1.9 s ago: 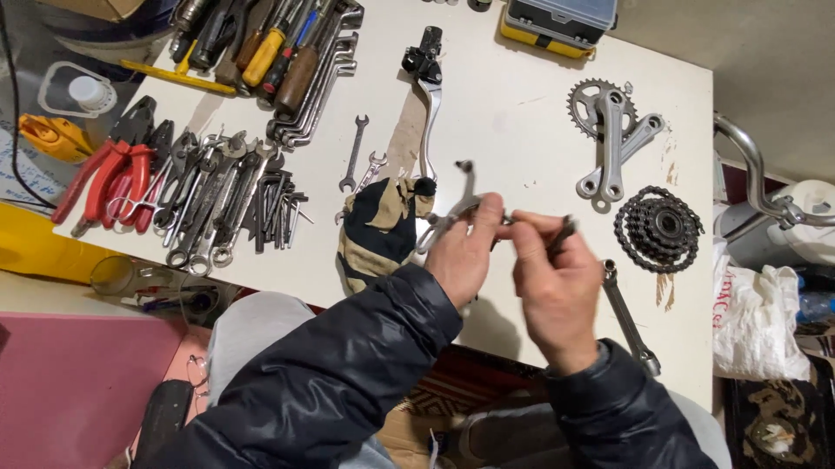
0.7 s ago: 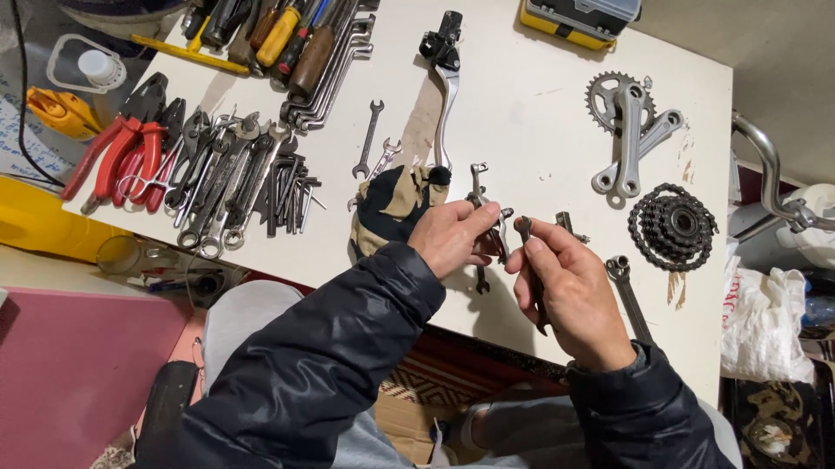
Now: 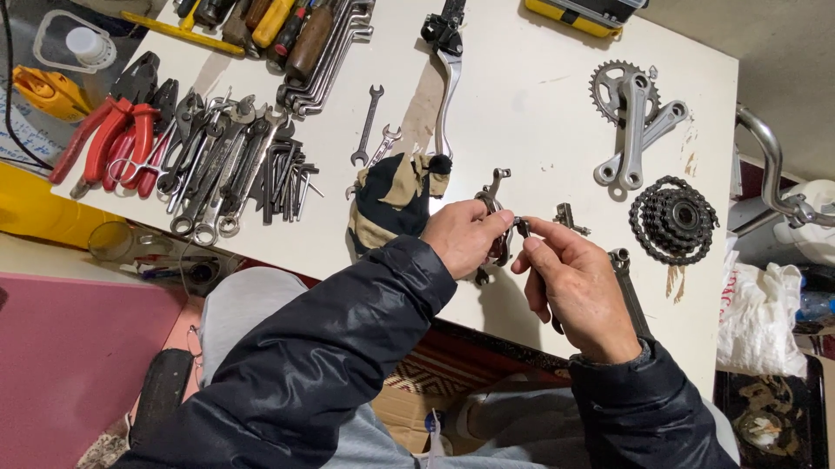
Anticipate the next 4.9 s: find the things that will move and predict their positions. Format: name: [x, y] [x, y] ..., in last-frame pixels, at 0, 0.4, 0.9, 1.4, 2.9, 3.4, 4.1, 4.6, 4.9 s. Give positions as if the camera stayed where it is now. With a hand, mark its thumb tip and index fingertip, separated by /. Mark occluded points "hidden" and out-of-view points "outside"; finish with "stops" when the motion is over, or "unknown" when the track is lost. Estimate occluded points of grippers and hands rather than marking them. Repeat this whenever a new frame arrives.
black open-end wrench: [541, 276] [571, 257] [571, 234] [565, 243] [552, 265] [553, 264] [546, 269] [539, 271] [546, 263]
left hand: [511, 214]/[491, 242] [506, 211]/[491, 239] [505, 215]/[501, 239] [508, 216]/[503, 241] [514, 217]/[504, 228] [515, 215]/[503, 228] stops
right hand: [533, 242]/[521, 224] [580, 217]/[581, 190] [592, 226]/[618, 230] [570, 244]/[595, 248] [539, 238]/[529, 219] [541, 238]/[527, 221] [537, 239]/[521, 221] [537, 230]/[523, 221] [536, 230]/[521, 224]

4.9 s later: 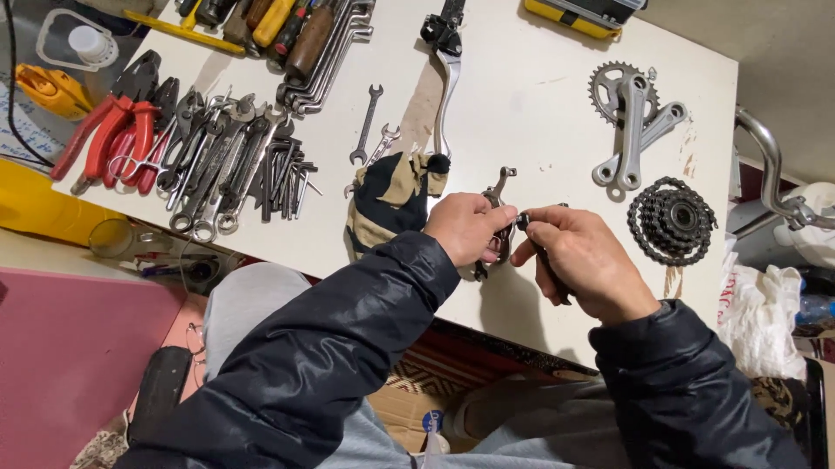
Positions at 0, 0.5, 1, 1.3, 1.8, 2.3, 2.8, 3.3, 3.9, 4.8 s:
silver bicycle brake caliper: [501, 216] [502, 217] [500, 220] [502, 220] [498, 226] [499, 223] [492, 226] [490, 220] [486, 212] [483, 214]
black open-end wrench: [545, 261] [549, 258] [548, 263] [547, 262] [544, 270] [546, 270] [540, 272] [534, 262] [530, 257] [522, 254]
small gray open-end wrench: [367, 124] [367, 124] [367, 124] [367, 124] [367, 124] [367, 124] [367, 124] [370, 105] [522, 154] [492, 248]
beige and black work glove: [390, 198] [390, 198] [390, 198] [390, 198] [390, 198] [390, 183] [380, 212] stops
left hand: [509, 212]/[497, 229] [508, 211]/[498, 228] [493, 196]/[486, 209] [493, 211]/[489, 205] [462, 197]/[454, 204] [384, 210]/[398, 190] [363, 145]/[357, 150] [344, 123]/[336, 126] [439, 163]/[445, 150] [450, 255]/[458, 234]
right hand: [535, 227]/[520, 223] [532, 228]/[517, 223] [528, 231]/[516, 226] [529, 226]/[516, 221] [519, 227]/[512, 232] [526, 225]/[512, 232] [519, 228]/[504, 232] [514, 221]/[504, 224] [506, 216]/[500, 219] [501, 219]/[493, 215]

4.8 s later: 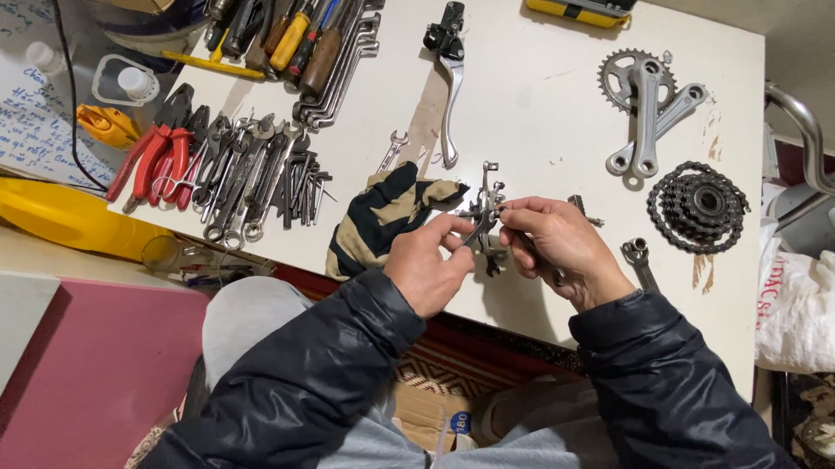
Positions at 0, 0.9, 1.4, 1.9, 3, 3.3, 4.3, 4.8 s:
silver bicycle brake caliper: [487, 211] [466, 211] stops
black open-end wrench: [530, 248] [533, 265] [536, 263] [534, 257] [522, 259] [523, 257] [528, 254] [531, 260]
small gray open-end wrench: [470, 238] [468, 236] [468, 216] [428, 238] [347, 144] [341, 153] stops
beige and black work glove: [389, 221] [389, 221] [389, 221] [389, 221] [389, 221] [385, 209] [367, 226] [367, 226]
left hand: [460, 254]/[469, 233] [475, 252]/[478, 214] [474, 230]/[481, 200] [447, 227]/[441, 217] [387, 167]/[367, 167] [372, 223]/[378, 205] [297, 185]/[303, 177] [184, 156]/[193, 159]
right hand: [504, 214]/[499, 212] [511, 229]/[513, 217] [516, 232]/[508, 218] [518, 224]/[504, 209] [511, 225]/[490, 212] [514, 222]/[491, 211] [522, 220]/[499, 206] [525, 224]/[505, 212]

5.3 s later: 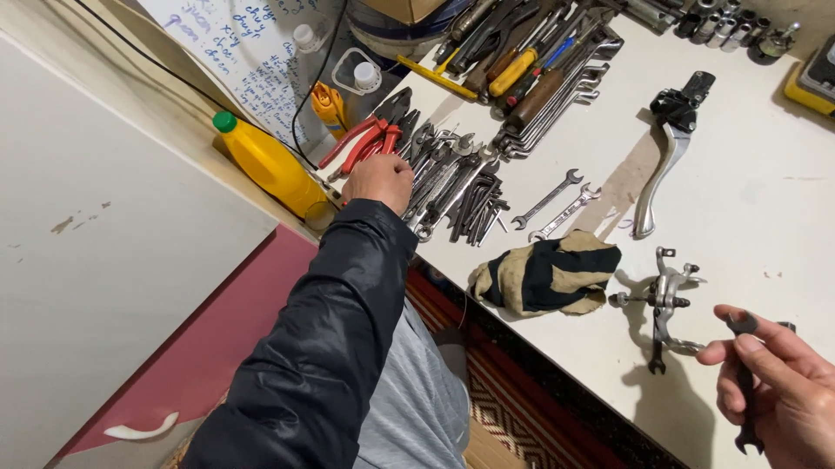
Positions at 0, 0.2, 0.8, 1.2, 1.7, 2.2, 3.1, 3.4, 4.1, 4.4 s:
black open-end wrench: [745, 383] [746, 386] [747, 382] [749, 376] [758, 378] [775, 389] outside outside outside outside
dark steel open-end wrench: hidden hidden hidden hidden hidden hidden [565, 206] [570, 224] [597, 258] [615, 264]
left hand: [404, 175]/[406, 176] [401, 173]/[402, 167] [404, 172]/[403, 175] [418, 175]/[410, 169] [415, 177]/[407, 172] [415, 186]/[407, 175] [547, 223]/[557, 214] [550, 235]/[564, 227] [579, 260]/[604, 239] [597, 273]/[629, 238]
right hand: [747, 342]/[722, 312] [748, 345]/[723, 313] [752, 341]/[725, 313] [760, 339]/[728, 315] [769, 339]/[739, 311] [761, 341]/[737, 316] outside outside outside outside

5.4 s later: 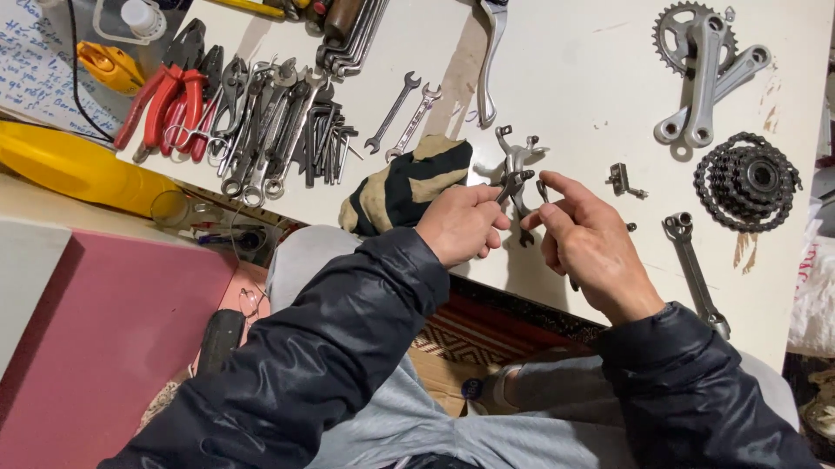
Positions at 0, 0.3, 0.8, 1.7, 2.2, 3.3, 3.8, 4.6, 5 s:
silver bicycle brake caliper: [514, 172] [514, 172] [514, 172] [514, 172] [526, 157] [514, 167] [503, 171] stops
black open-end wrench: [558, 236] [552, 229] [550, 223] [551, 222] [542, 221] [524, 207] [534, 206] [589, 233] [587, 237]
dark steel open-end wrench: [498, 199] [506, 200] [519, 198] [515, 190] hidden [462, 176] [452, 189] [375, 104] [360, 97]
left hand: [494, 207]/[501, 200] [502, 204]/[504, 194] [536, 218]/[515, 178] [517, 192]/[515, 167] [513, 182]/[514, 170] [468, 169]/[472, 162] [459, 183]/[455, 165] [357, 112]/[372, 103] [342, 105]/[358, 89]
right hand: [549, 208]/[545, 179] [543, 203]/[538, 174] [542, 195]/[540, 169] [541, 192]/[535, 169] [537, 186]/[536, 170] [528, 189]/[526, 177] [529, 187]/[531, 176] [580, 204]/[573, 185] [576, 210]/[568, 190]

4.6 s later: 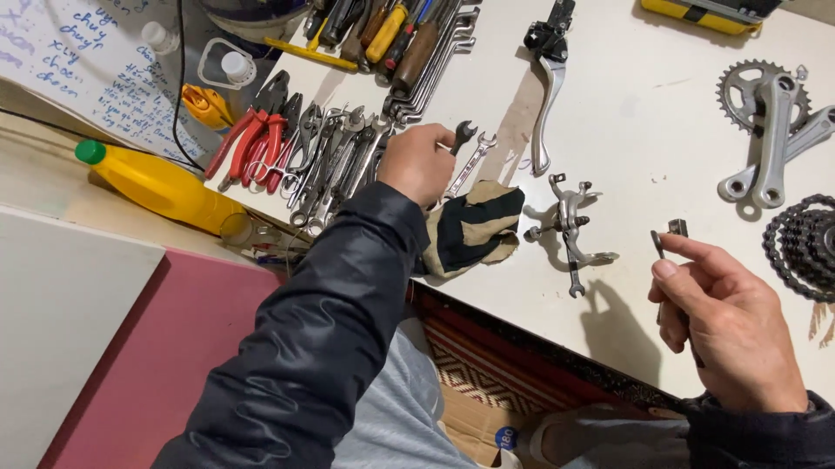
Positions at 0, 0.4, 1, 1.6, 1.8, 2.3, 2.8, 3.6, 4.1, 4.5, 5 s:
black open-end wrench: [676, 297] [673, 301] [664, 268] [667, 255] [668, 256] [666, 258] [659, 263] [661, 306] [652, 280] [645, 285] [638, 279]
dark steel open-end wrench: [453, 147] [440, 140] [478, 148] [478, 170] stops
large silver wrench: hidden hidden hidden hidden hidden hidden hidden [439, 196] [550, 236] [567, 253] [588, 247]
left hand: [439, 157]/[453, 150] [425, 150]/[441, 136] [458, 155]/[465, 153] [330, 118]/[329, 110] [291, 155]/[292, 150] [342, 191]/[332, 188] [342, 187]/[333, 190] [409, 187]/[416, 183] [539, 229]/[551, 259] [561, 264]/[564, 277] [583, 254]/[575, 256]
right hand: [666, 265]/[658, 244] [661, 271]/[652, 248] [660, 266]/[657, 240] [673, 268]/[669, 243] [674, 270]/[670, 246] [673, 272]/[665, 249] [668, 276]/[662, 247] [654, 275]/[638, 257] [647, 274]/[640, 251] [632, 257]/[638, 238] [628, 248]/[632, 230]

